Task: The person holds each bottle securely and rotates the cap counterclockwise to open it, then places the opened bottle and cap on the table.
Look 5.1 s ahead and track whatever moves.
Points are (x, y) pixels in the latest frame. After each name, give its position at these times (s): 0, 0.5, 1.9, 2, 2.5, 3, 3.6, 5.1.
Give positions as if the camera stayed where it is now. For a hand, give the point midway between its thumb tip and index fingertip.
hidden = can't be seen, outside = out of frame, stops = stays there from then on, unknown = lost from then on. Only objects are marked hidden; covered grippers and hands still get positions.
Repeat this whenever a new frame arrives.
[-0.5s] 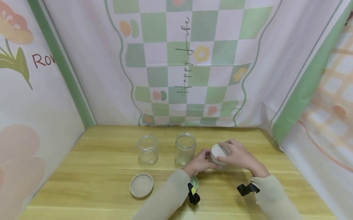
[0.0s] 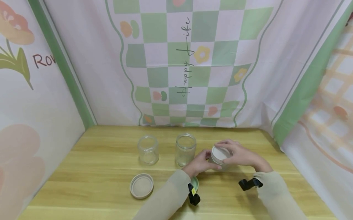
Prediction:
white jar lid: (221, 153) (221, 153) (221, 153) (221, 153) (222, 153) (222, 153) (221, 152) (229, 156)

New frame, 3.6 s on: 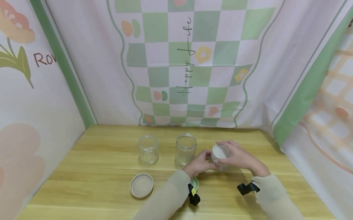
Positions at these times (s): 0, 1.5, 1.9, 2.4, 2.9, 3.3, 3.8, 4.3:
white jar lid: (222, 153) (229, 157) (232, 164) (234, 177) (229, 185) (228, 187) stops
right hand: (223, 151) (232, 157) (235, 163) (240, 175) (237, 183) (235, 186) (235, 188) (238, 185)

